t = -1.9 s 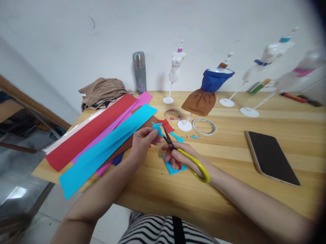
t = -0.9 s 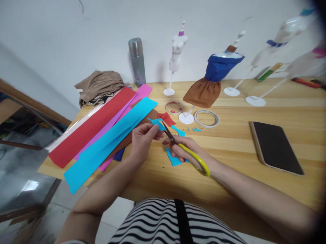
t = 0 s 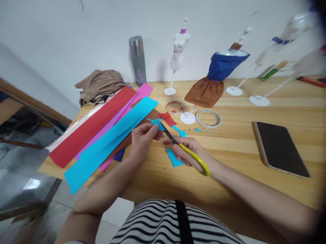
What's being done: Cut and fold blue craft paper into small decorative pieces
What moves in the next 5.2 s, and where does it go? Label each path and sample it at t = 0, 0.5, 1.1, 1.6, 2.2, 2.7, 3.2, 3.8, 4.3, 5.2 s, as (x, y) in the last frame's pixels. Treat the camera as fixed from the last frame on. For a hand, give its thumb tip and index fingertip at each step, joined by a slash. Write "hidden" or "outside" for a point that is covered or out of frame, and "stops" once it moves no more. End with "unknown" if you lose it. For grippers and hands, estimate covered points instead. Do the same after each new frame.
left hand: (162, 122)/(159, 132) (160, 122)/(160, 132) (159, 123)/(159, 131) (160, 122)/(160, 131) (160, 121)/(153, 126) (160, 121)/(155, 126) (160, 122)/(155, 126) (160, 123)/(156, 128) stops
right hand: (167, 143)/(162, 146) (167, 144)/(164, 152) (162, 147)/(166, 152) (164, 147)/(164, 150) (162, 149)/(164, 149) (167, 146)/(163, 149) (166, 148)/(163, 150) (167, 146)/(163, 148) (166, 146)/(163, 148) (163, 146)/(164, 150)

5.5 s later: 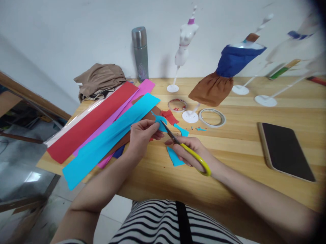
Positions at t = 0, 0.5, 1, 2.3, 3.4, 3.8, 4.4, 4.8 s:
left hand: (165, 121)/(159, 127) (165, 119)/(161, 128) (163, 118)/(160, 126) (167, 126)/(160, 120) stops

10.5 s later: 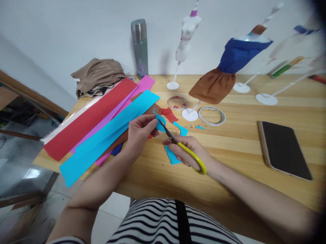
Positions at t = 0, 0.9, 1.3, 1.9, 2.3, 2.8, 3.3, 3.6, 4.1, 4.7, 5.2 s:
scissors with yellow and red handles: (177, 143) (177, 142) (178, 142) (178, 141) (178, 141) (178, 142) (178, 142) (178, 143) (178, 143) (184, 137) (183, 137)
small blue paper cutout: (160, 123) (163, 125) (163, 124) (164, 124) (163, 124) (163, 125) (163, 126) (163, 126) (162, 126) (163, 132) (165, 135)
left hand: (161, 118)/(157, 119) (167, 122)/(162, 119) (166, 122)/(162, 118) (163, 117)/(162, 128) (170, 123)/(161, 130) (169, 123)/(160, 130) (167, 125)/(159, 132) (164, 124)/(158, 131) (159, 111)/(159, 130) (162, 113)/(161, 145) (169, 135)/(161, 142)
right hand: (164, 144)/(165, 150) (167, 142)/(162, 146) (167, 142)/(162, 147) (169, 141)/(163, 147) (169, 142)/(166, 149) (168, 142)/(165, 150) (168, 143)/(166, 150) (166, 143)/(166, 150) (166, 143)/(164, 150) (177, 136)/(175, 127) (184, 131)/(176, 128)

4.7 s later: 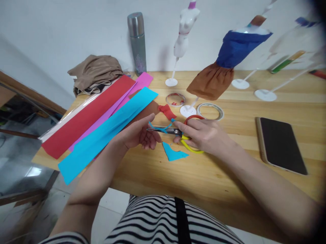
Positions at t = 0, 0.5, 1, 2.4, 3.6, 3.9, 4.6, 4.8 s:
scissors with yellow and red handles: (181, 134) (180, 134) (179, 129) (184, 130) (193, 120) (189, 123) (186, 126) (186, 125)
small blue paper cutout: (160, 129) (162, 132) (159, 128) (169, 126) (176, 130) (175, 129) (176, 134) (173, 131)
left hand: (159, 110)/(158, 142) (165, 131)/(158, 139) (162, 132)/(157, 131) (171, 130)/(169, 135) (176, 135)/(173, 136) (178, 134)/(173, 136) (177, 136)/(170, 138) (176, 133)/(169, 135)
right hand: (174, 133)/(172, 124) (182, 128)/(173, 125) (181, 125)/(174, 121) (165, 133)/(171, 126) (174, 123)/(178, 114) (170, 128)/(174, 118) (168, 134)/(172, 124) (168, 134)/(172, 123)

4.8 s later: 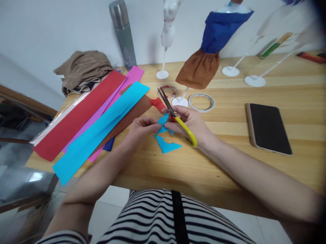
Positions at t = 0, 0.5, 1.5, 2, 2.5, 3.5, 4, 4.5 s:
scissors with yellow and red handles: (175, 117) (191, 113) (167, 128) (169, 127) (170, 127) (172, 128) (183, 116) (181, 117)
small blue paper cutout: (164, 123) (162, 120) (153, 115) (151, 117) (153, 116) (158, 119) (163, 123) (165, 127)
left hand: (166, 125)/(160, 128) (163, 122)/(157, 127) (155, 115)/(151, 121) (154, 113)/(150, 120) (156, 116)/(151, 121) (161, 119)/(156, 124) (164, 124)/(159, 129) (167, 129)/(160, 132)
right hand: (158, 127)/(162, 116) (168, 118)/(175, 111) (159, 121)/(155, 132) (158, 133)/(160, 129) unknown

